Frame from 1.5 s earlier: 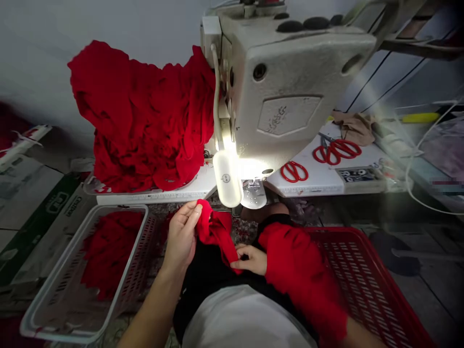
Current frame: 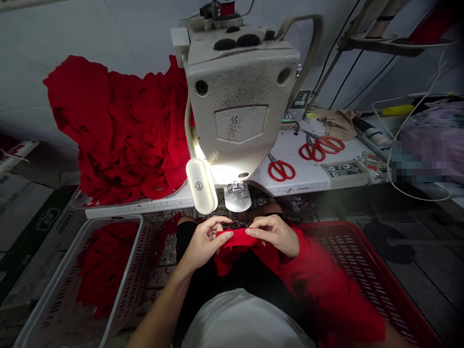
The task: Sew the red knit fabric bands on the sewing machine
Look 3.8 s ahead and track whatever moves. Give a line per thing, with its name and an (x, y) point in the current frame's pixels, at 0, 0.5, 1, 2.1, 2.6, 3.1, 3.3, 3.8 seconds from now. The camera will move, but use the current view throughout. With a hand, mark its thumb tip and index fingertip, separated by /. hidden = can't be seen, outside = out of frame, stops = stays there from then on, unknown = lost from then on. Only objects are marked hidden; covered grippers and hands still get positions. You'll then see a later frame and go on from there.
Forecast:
red knit fabric piece: (236, 246) (233, 241) (236, 240) (240, 230) (244, 217) (234, 218) (227, 219) (236, 234)
left hand: (232, 232)/(233, 226) (222, 226)/(229, 217) (224, 224)/(230, 224) (227, 202)/(223, 209) (227, 188)/(218, 197) (222, 211)/(221, 215) (210, 210)/(206, 213) (226, 246)/(225, 251)
right hand: (245, 230)/(247, 238) (244, 223)/(243, 231) (249, 222)/(246, 229) (252, 198)/(255, 207) (258, 185)/(260, 194) (261, 200)/(259, 198) (246, 220)/(246, 226) (239, 230)/(240, 241)

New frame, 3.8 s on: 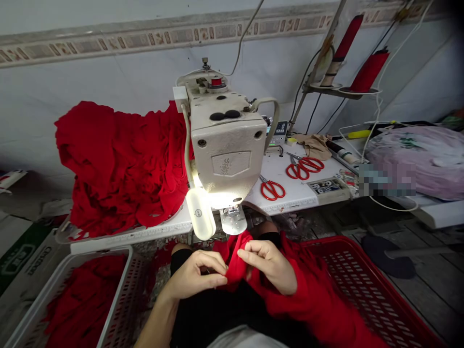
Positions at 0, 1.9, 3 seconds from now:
red knit fabric piece: (235, 259) (240, 235) (256, 269)
left hand: (226, 273)/(225, 279) (218, 217)/(217, 218) (215, 292)/(210, 291)
right hand: (238, 254)/(240, 266) (253, 215)/(253, 221) (272, 240)/(275, 247)

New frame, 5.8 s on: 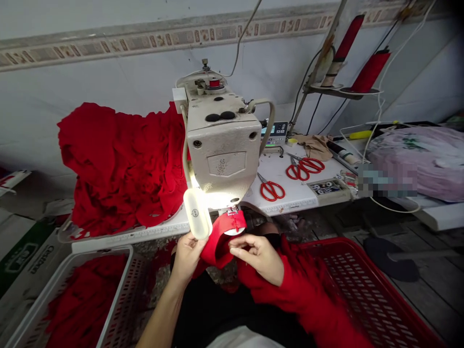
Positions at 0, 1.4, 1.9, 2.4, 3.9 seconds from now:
red knit fabric piece: (222, 238) (230, 253) (235, 234) (232, 234) (234, 238)
left hand: (210, 235)/(208, 244) (221, 234)/(224, 239) unknown
right hand: (231, 251)/(229, 245) (242, 232)/(243, 239) (247, 209)/(250, 217) (251, 213)/(253, 221) (254, 219)/(252, 200)

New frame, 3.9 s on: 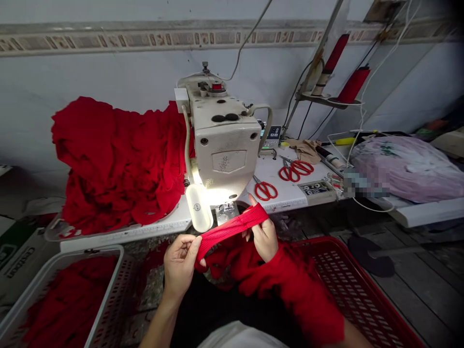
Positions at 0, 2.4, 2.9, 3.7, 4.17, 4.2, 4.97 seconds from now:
red knit fabric piece: hidden (7, 205) (185, 280) (229, 274) (234, 265) (234, 264) (229, 247)
left hand: (200, 240)/(199, 246) outside (166, 235)/(164, 240) (228, 283)/(219, 281) (228, 255)/(226, 255) (226, 254)/(226, 251) (217, 227)/(219, 236)
right hand: (250, 216)/(247, 198) (215, 246)/(211, 240) (200, 310)/(207, 313) (233, 279)/(231, 275) (243, 249)/(245, 256) (243, 248)/(244, 255) (244, 222)/(244, 229)

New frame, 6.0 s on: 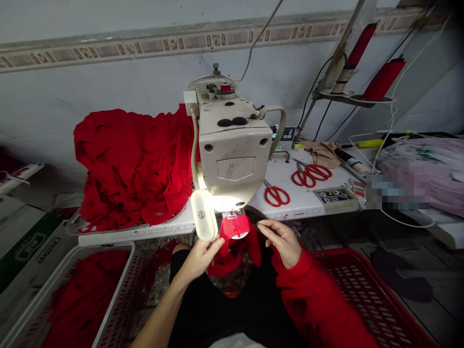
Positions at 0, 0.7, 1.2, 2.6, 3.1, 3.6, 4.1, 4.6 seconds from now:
red knit fabric piece: (238, 252) (238, 262) (251, 301) (238, 246) (239, 237) (238, 252) (236, 265) (245, 265)
right hand: (259, 226)/(258, 227) (236, 261)/(234, 266) (248, 320)/(260, 315) (248, 223)/(251, 231) (253, 216)/(257, 226) (234, 276)/(236, 277) (226, 288)/(228, 291) (268, 251)/(272, 261)

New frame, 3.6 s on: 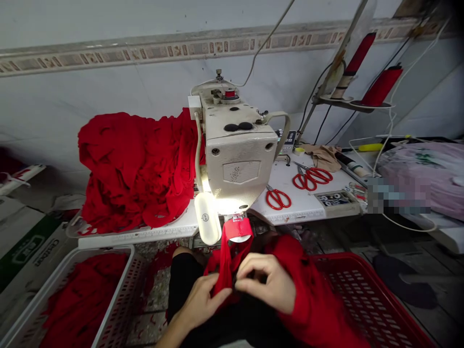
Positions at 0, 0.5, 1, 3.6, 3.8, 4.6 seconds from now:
red knit fabric piece: (240, 255) (239, 269) (247, 269) (241, 239) (238, 245) (238, 277)
right hand: (237, 280)/(239, 281) (228, 293)/(231, 296) (271, 254)/(276, 265) (253, 216)/(258, 226) (258, 224)/(258, 223) (233, 282)/(245, 298)

